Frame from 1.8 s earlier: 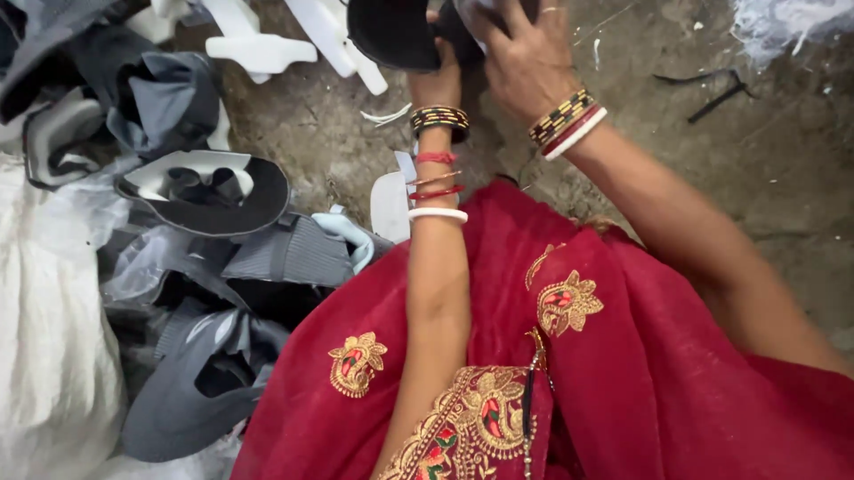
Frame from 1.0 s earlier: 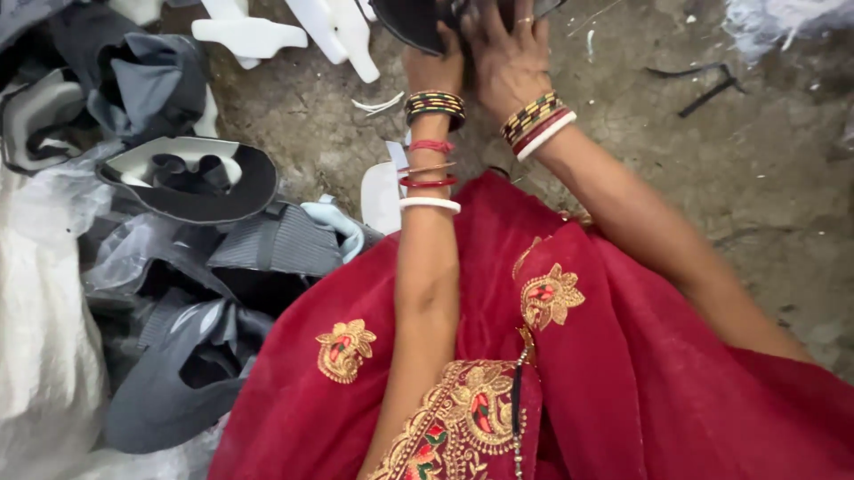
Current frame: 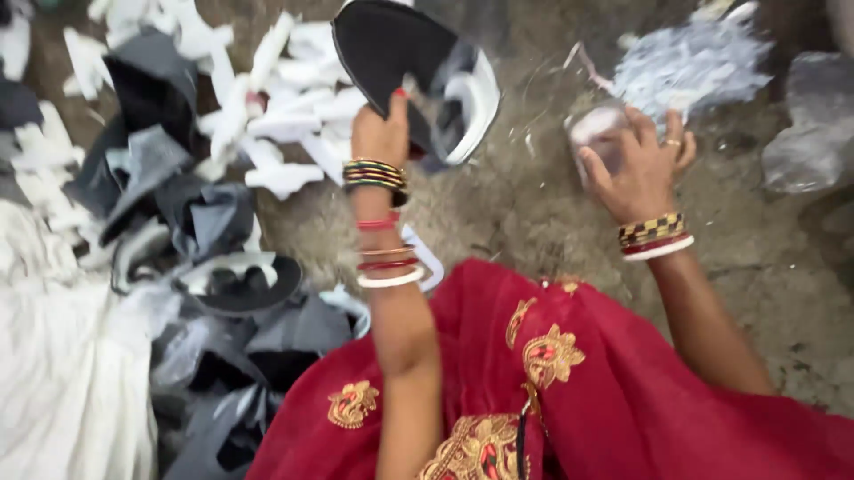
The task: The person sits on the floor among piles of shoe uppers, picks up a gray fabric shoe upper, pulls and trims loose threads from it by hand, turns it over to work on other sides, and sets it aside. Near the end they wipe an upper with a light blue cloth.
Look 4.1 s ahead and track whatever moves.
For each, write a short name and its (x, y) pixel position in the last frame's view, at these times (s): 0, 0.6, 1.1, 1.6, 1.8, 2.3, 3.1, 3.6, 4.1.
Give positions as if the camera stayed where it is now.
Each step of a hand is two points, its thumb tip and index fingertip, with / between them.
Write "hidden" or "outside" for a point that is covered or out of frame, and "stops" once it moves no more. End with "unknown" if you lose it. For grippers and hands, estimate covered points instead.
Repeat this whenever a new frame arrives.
gray shoe upper with white padding: (237, 283) (237, 283) (237, 283) (213, 264) (272, 214) (483, 131) (487, 180) (466, 169) (448, 191)
pinkish-brown block: (596, 144) (609, 145) (602, 140) (595, 144) (626, 148) stops
left hand: (400, 87)/(395, 103) (380, 63)/(343, 25) (328, 288)/(273, 268) (209, 292)/(153, 274) (236, 247)/(203, 209) (426, 126)/(384, 98) (474, 195)/(457, 188) (413, 183)/(426, 178) (422, 137)/(416, 111)
right hand: (586, 158)/(606, 136) (625, 147)/(639, 118) (595, 156)/(597, 129) (582, 153)/(572, 131) (529, 146)/(521, 126) (510, 122)/(518, 159) (513, 164)/(526, 202) (508, 169)/(529, 205) (512, 179)/(532, 219)

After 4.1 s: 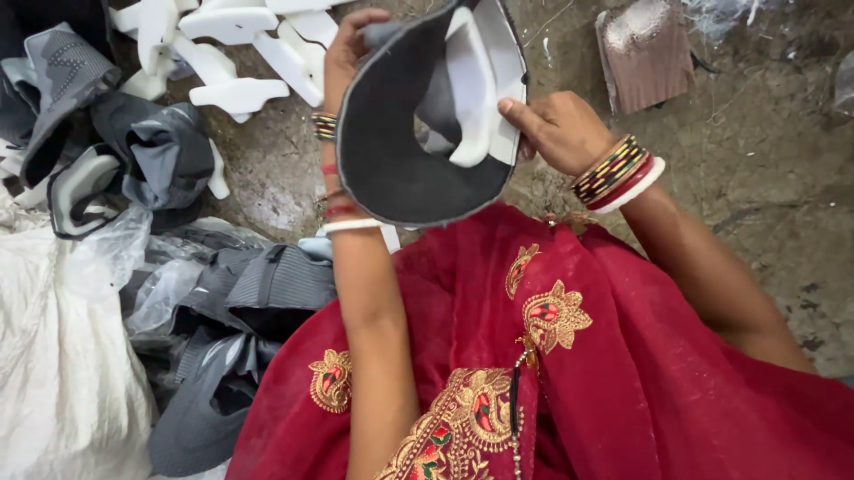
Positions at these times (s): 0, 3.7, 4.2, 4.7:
gray shoe upper with white padding: (430, 117) hidden hidden (495, 13)
pinkish-brown block: (646, 53) (519, 22) (559, 21) (500, 40)
right hand: (504, 102)/(527, 150) (533, 47)/(516, 25) (550, 65)/(526, 38) (495, 99)/(479, 78)

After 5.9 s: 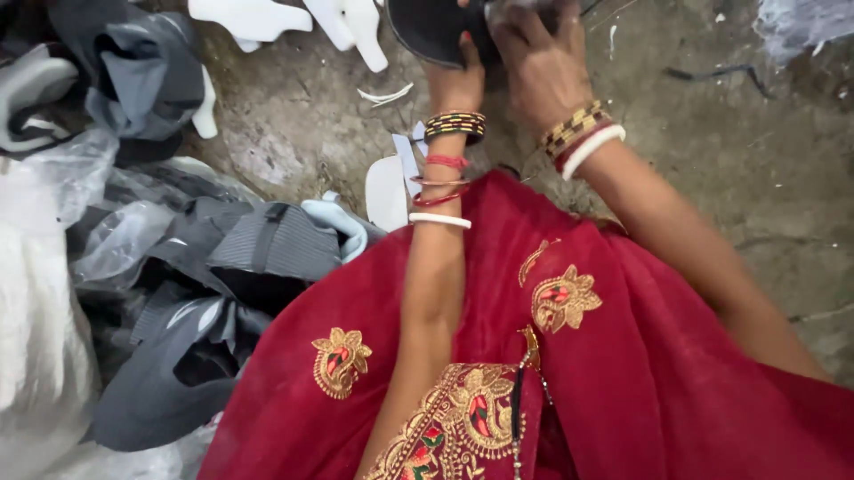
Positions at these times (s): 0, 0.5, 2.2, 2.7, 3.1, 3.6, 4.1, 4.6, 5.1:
gray shoe upper with white padding: (447, 27) outside outside outside outside outside hidden hidden hidden
gray knit shoe upper with white logo: (274, 249) (274, 249) (274, 249) (274, 249) (274, 249) (274, 249) (274, 249) (292, 264) (279, 59)
pinkish-brown block: (518, 16) (529, 6) hidden hidden outside (769, 58) (784, 38) (744, 58) (830, 61)
left hand: (465, 19)/(450, 3) (457, 9)/(448, 3) outside unknown
right hand: (510, 52)/(495, 15) (521, 67)/(503, 29) outside outside outside (737, 71)/(761, 36) (712, 61)/(738, 18) (685, 80)/(701, 43) (629, 97)/(604, 72)

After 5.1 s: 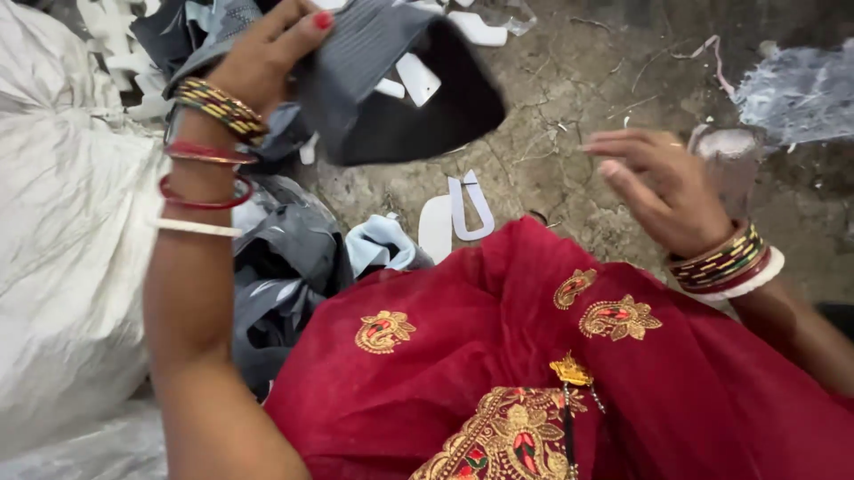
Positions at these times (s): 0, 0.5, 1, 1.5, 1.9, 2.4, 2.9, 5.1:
gray knit shoe upper with white logo: (398, 83) (595, 93) (618, 68) (604, 91) (616, 101) (635, 93) (650, 69) (574, 23)
pinkish-brown block: (727, 163) (727, 163) (727, 163) (727, 163) (727, 163) (727, 163) (727, 163) outside
left hand: (332, 38)/(332, 46) (524, 62)/(544, 96) (574, 130)/(567, 121) (574, 183)/(574, 154) (578, 188)/(581, 152) (575, 158)/(580, 139) (528, 40)/(527, 4) (568, 79)/(551, 24)
right hand: (609, 166)/(594, 149) (667, 88)/(633, 114) (728, 71)/(658, 46) (750, 67)/(691, 34) (748, 70)/(691, 36) (747, 79)/(673, 50) (594, 114)/(621, 97) outside

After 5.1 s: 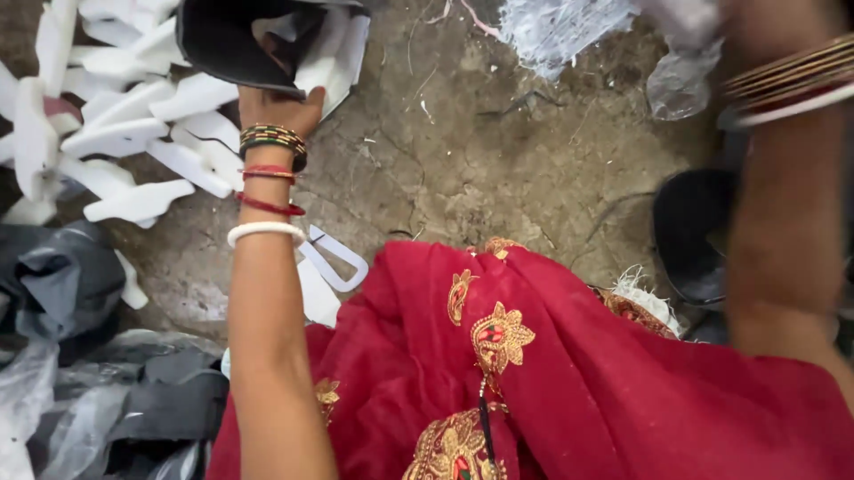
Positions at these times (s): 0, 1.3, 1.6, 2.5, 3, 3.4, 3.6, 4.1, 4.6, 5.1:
gray knit shoe upper with white logo: (274, 47) (339, 99) (309, 124) (270, 166) (274, 159) (274, 156) (254, 164) (253, 160) (253, 155) (260, 158)
pinkish-brown block: (687, 19) hidden hidden (319, 136) (320, 133) (327, 132) (304, 148) (297, 139) (291, 132) (298, 140)
left hand: (323, 88)/(269, 44) (328, 101)/(321, 95) (283, 118)/(268, 114) (302, 160)/(275, 150) (303, 161)/(286, 151) (304, 159)/(277, 152) (299, 159)/(284, 146) (301, 159)/(287, 144) (299, 156)/(284, 148) (298, 162)/(285, 156)
right hand: (629, 2)/outside (366, 114)/(357, 102) (347, 128)/(326, 122) (329, 163)/(307, 155) (332, 157)/(308, 145) (338, 143)/(315, 132) (321, 174)/(294, 157) (300, 164)/(286, 150) (296, 154)/(269, 140) (316, 168)/(281, 153)

